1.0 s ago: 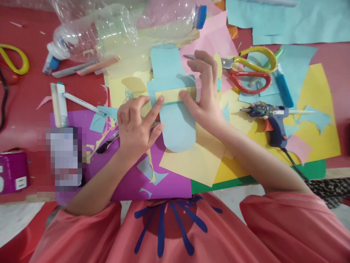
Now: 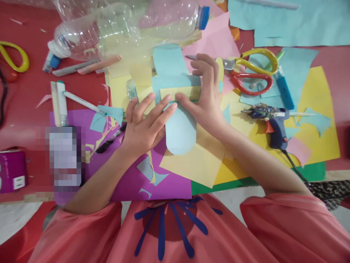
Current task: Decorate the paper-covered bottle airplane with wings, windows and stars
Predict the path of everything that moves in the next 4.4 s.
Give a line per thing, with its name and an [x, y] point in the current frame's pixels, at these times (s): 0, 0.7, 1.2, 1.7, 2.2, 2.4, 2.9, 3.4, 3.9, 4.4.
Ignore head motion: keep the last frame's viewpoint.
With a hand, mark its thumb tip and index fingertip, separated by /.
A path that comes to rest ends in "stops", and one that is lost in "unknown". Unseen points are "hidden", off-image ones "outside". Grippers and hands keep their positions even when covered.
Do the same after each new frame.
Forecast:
left hand: [163, 127]/[177, 107] [159, 127]/[167, 99] [161, 129]/[155, 90] [162, 128]/[158, 91] [163, 127]/[165, 96] [163, 126]/[167, 94] [169, 131]/[171, 103] [171, 131]/[169, 101] [167, 129]/[166, 100] [167, 127]/[165, 105]
right hand: [177, 96]/[185, 68] [185, 93]/[183, 68] [186, 91]/[184, 67] [184, 96]/[184, 68] [183, 93]/[185, 68] [182, 94]/[182, 70] [179, 96]/[178, 68] [177, 95]/[176, 72] [185, 93]/[178, 73] [190, 96]/[176, 78]

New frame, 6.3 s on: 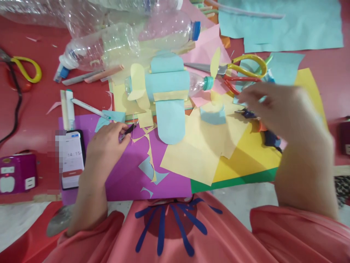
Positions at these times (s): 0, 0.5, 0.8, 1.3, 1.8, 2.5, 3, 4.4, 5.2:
paper-covered bottle airplane: [168, 88] [168, 88] [168, 88] [169, 88] [170, 100] [166, 95] [167, 95] [172, 100] [173, 100]
blue marker: [271, 80] [279, 88] [283, 92] [223, 104] [219, 109] [212, 115] [218, 112] [198, 87] [199, 87]
clear marker cap with blue label: [269, 75] [281, 68] [289, 64] [219, 83] [216, 91] [203, 108] [203, 112] hidden [197, 111]
left hand: [129, 134]/[127, 134] [120, 122]/[116, 112] [141, 113]/[115, 80] [142, 106]/[132, 86] [146, 113]/[132, 92] [145, 121]/[131, 96] [146, 121]/[132, 92] [157, 124]/[139, 101] [157, 125]/[142, 102]

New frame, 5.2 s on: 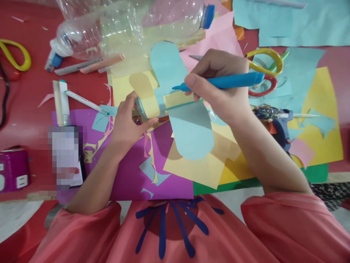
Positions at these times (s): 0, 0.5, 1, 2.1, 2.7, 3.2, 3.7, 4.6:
blue marker: [220, 82] [207, 93] [205, 94] [210, 90] [205, 94] [204, 94] [209, 90] [209, 90]
right hand: [177, 76]/[194, 90] [172, 90]/[191, 99] [173, 91]/[192, 99] [173, 92]/[194, 96] [171, 90]/[191, 97] [176, 93]/[193, 101] [178, 91]/[193, 98] [178, 91]/[194, 98]

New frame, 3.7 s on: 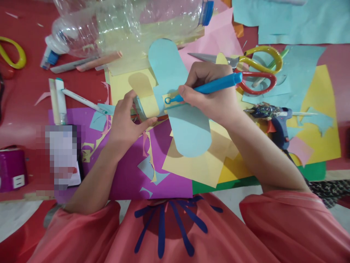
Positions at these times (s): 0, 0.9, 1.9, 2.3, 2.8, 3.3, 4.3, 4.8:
blue marker: [208, 88] [208, 88] [204, 91] [205, 91] [207, 89] [207, 89] [209, 88] [217, 80]
right hand: [176, 89]/[192, 96] [176, 89]/[193, 96] [174, 91]/[191, 99] [172, 89]/[190, 96] [173, 90]/[191, 97] [174, 88]/[192, 95] [177, 88]/[192, 96] [182, 81]/[200, 90]

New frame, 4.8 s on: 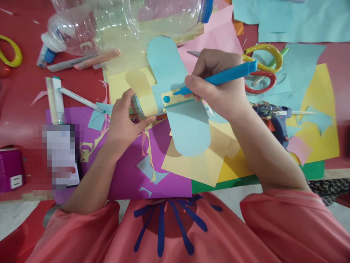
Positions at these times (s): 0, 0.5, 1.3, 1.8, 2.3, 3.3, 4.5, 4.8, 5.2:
blue marker: [217, 79] [210, 84] [217, 79] [219, 77] [212, 82] [213, 82] [215, 81] [217, 79] [214, 81]
right hand: [181, 79]/[199, 88] [176, 88]/[195, 93] [185, 83]/[204, 87] [183, 81]/[201, 88] [181, 85]/[200, 92] [181, 84]/[200, 90] [183, 87]/[202, 92] [183, 85]/[201, 89] [183, 88]/[200, 93]

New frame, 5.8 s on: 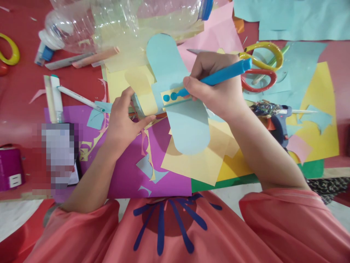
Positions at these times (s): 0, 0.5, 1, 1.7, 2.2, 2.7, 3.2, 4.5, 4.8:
blue marker: [215, 78] [216, 77] [216, 77] [219, 75] [214, 79] [218, 75] [223, 73] [222, 71] [218, 75]
left hand: [152, 120]/[137, 95] [153, 119]/[138, 92] [153, 120]/[137, 93] [152, 121]/[135, 84] stops
right hand: [182, 84]/[200, 89] [183, 86]/[201, 89] [184, 83]/[201, 87] [187, 76]/[203, 83] [182, 84]/[201, 89] [186, 77]/[205, 87] [193, 80]/[214, 85] [191, 77]/[207, 83] [186, 79]/[206, 86]

